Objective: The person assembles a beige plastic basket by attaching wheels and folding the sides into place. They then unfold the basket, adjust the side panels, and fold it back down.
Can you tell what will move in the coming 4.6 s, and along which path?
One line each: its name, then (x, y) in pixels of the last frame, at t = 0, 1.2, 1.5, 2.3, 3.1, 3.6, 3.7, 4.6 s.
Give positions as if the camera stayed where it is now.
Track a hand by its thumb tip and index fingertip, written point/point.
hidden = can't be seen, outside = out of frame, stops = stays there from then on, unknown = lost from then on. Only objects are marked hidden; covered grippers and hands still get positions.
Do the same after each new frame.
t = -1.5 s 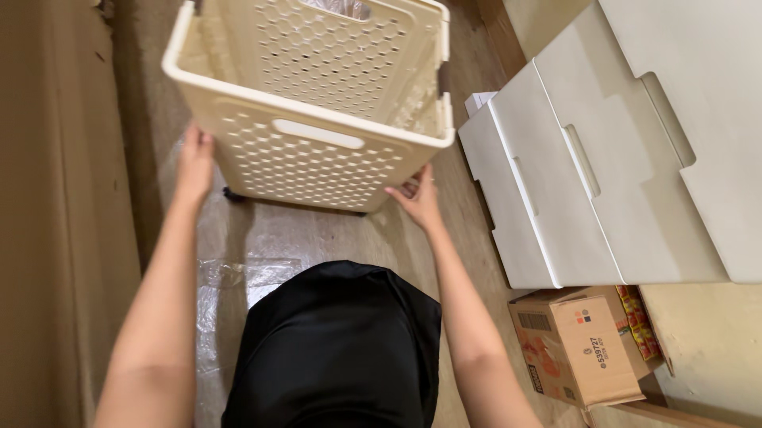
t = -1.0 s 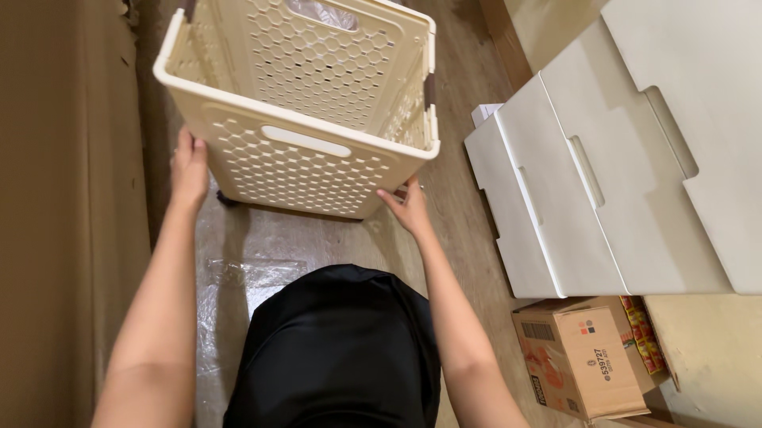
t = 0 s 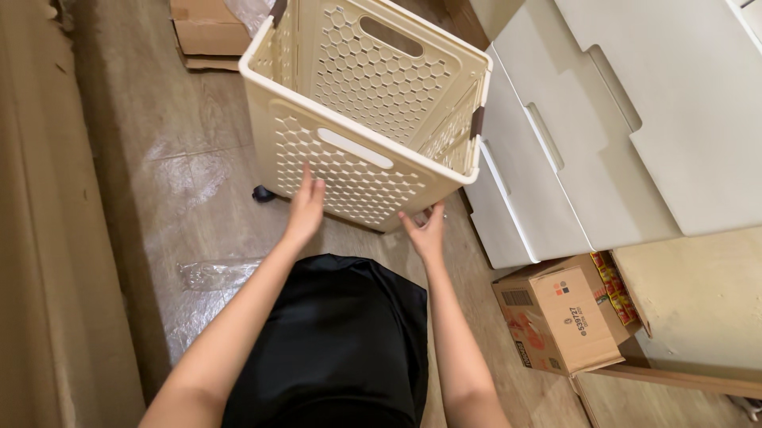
beige wheeled plastic basket: (362, 121) (328, 109) (336, 104) (343, 94) (360, 40) (360, 46) (359, 56) (358, 72)
left hand: (321, 180)/(305, 162) (293, 194)/(260, 147) (305, 186)/(277, 144) (294, 167)/(274, 123) (316, 89)/(292, 47) (315, 113)/(293, 70) (314, 127)/(292, 82) (308, 145)/(289, 105)
right hand: (400, 213)/(435, 188) (409, 177)/(425, 141) (388, 177)/(409, 151) (370, 170)/(398, 156) (385, 98)/(410, 86) (385, 124)/(411, 115) (386, 137)/(412, 128) (386, 155)/(404, 145)

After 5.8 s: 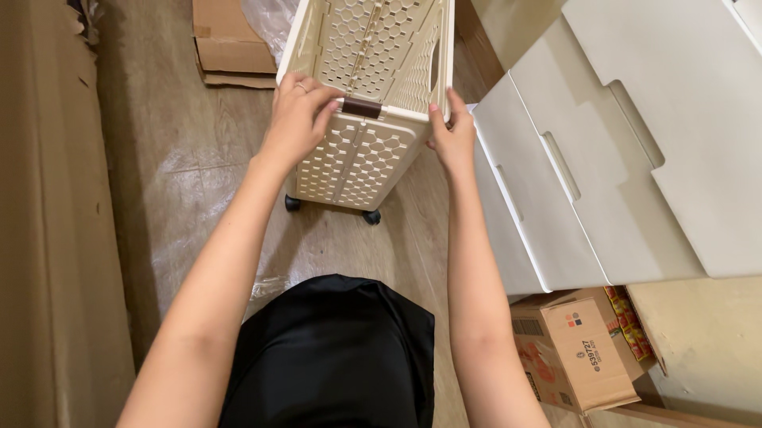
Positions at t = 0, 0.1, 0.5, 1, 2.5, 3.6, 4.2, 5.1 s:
beige wheeled plastic basket: (361, 90) (360, 90) (353, 104) (331, 138) (335, 140) (346, 94) (348, 126) (340, 169)
left hand: (338, 107)/(338, 94) (334, 106)/(335, 96) (328, 132)/(316, 125) (247, 125)/(236, 133) (246, 182)/(217, 126) (260, 84)/(224, 33) (249, 144)/(230, 103) (241, 210)/(237, 197)
right hand: (432, 105)/(449, 86) (430, 110)/(436, 95) (421, 142)/(435, 114) (467, 132)/(466, 120) (454, 193)/(455, 178) (419, 135)/(467, 96) (429, 178)/(469, 142) (455, 169)/(488, 154)

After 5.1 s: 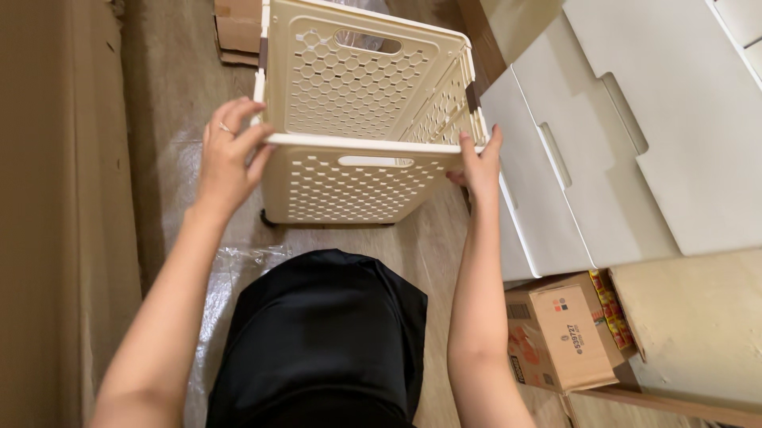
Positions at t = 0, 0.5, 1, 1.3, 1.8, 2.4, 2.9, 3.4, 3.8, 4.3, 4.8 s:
beige wheeled plastic basket: (362, 124) (365, 108) (378, 113) (380, 121) (381, 128) (384, 131) (378, 120) (381, 117) (380, 124) stops
left hand: (275, 148)/(273, 134) (371, 203)/(378, 186) (294, 84)/(276, 51) (307, 101)/(298, 100) (316, 131)/(313, 122) (348, 167)/(340, 140) (347, 156)/(350, 142) (362, 159)/(366, 134) (377, 156)/(372, 143) (370, 153)/(364, 141) (359, 153)/(357, 140)
right hand: (465, 135)/(496, 126) (491, 86)/(501, 84) (437, 127)/(461, 101) (453, 130)/(460, 94) (448, 117)/(444, 105) (387, 169)/(393, 160) (404, 156)/(408, 145) (402, 171)/(411, 143) (411, 158)/(409, 146) stops

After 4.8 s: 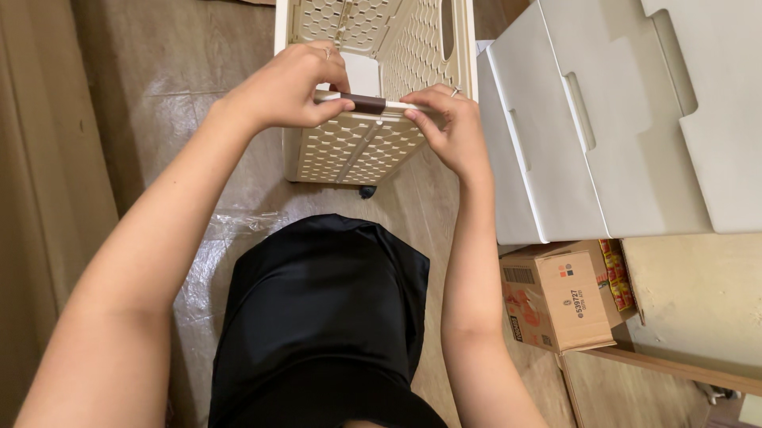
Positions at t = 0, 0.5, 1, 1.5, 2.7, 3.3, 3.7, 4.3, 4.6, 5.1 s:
beige wheeled plastic basket: (369, 74) (371, 63) (362, 38) (355, 57) (353, 69) (363, 63) (362, 57) (357, 56) (371, 57) (370, 57)
left hand: (345, 109)/(341, 94) (353, 85)/(347, 73) outside (269, 56)/(270, 39) outside outside outside (247, 60)/(202, 30) (284, 103)/(231, 82) (237, 51)/(218, 18)
right hand: (407, 113)/(406, 99) (408, 105)/(408, 93) (446, 52)/(469, 18) (448, 123)/(452, 84) (440, 156)/(493, 145) (421, 150)/(467, 113) (472, 117)/(485, 74) (494, 79)/(484, 44) (501, 64)/(511, 39) (358, 122)/(363, 96)

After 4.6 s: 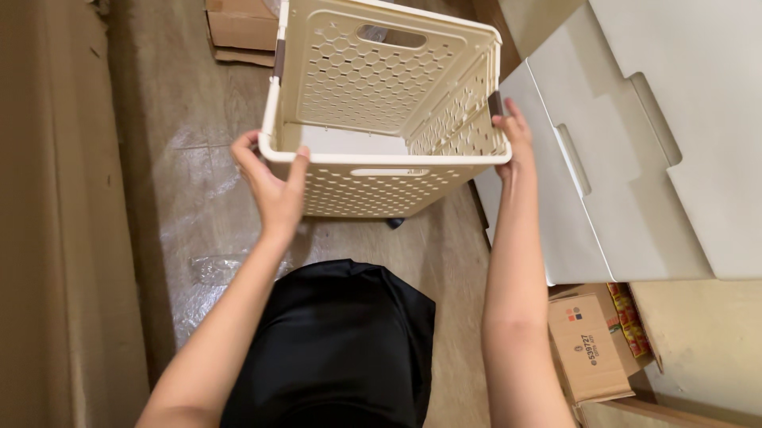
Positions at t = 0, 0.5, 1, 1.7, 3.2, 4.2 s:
left hand: (303, 152)/(259, 133) (267, 108)/(254, 82) (285, 108)/(282, 56) (265, 90)/(293, 67) (308, 108)/(304, 62) (279, 80)/(263, 58)
right hand: (497, 121)/(506, 100) (369, 170)/(374, 148) (325, 194)/(341, 181) (359, 178)/(382, 180) (392, 116)/(388, 118) (482, 137)/(503, 123)

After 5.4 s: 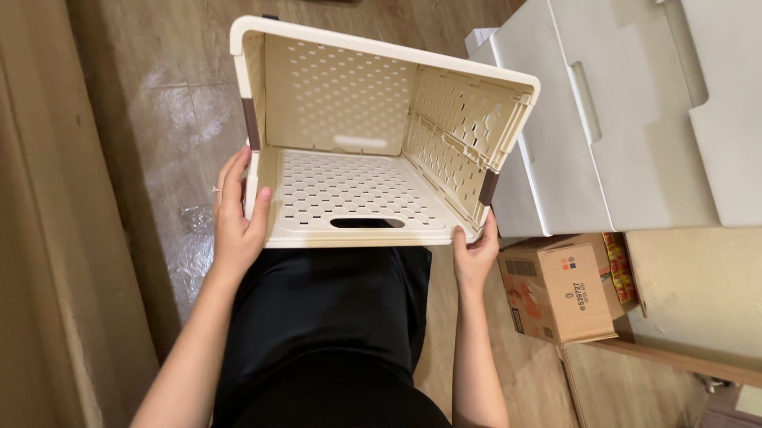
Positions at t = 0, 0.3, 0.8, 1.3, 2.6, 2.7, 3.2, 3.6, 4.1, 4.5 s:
beige wheeled plastic basket: (371, 140) (365, 141) (383, 147) (354, 171) (365, 92) (367, 88) (365, 81) (365, 110) (352, 183) (354, 194)
left hand: (267, 187)/(245, 149) (260, 190)/(241, 154) (264, 207)/(250, 163) (319, 226)/(313, 202) outside outside/(310, 2) outside (299, 43)/(280, 20) (314, 155)/(334, 118) (297, 177)/(299, 144)
right hand: (458, 226)/(481, 199) (465, 214)/(480, 193) (368, 131)/(354, 132) (372, 152)/(364, 149) (383, 130)/(368, 106) (385, 133)/(363, 108) (358, 198)/(347, 159) (370, 200)/(350, 180) (355, 280)/(346, 251) (357, 186)/(348, 159)

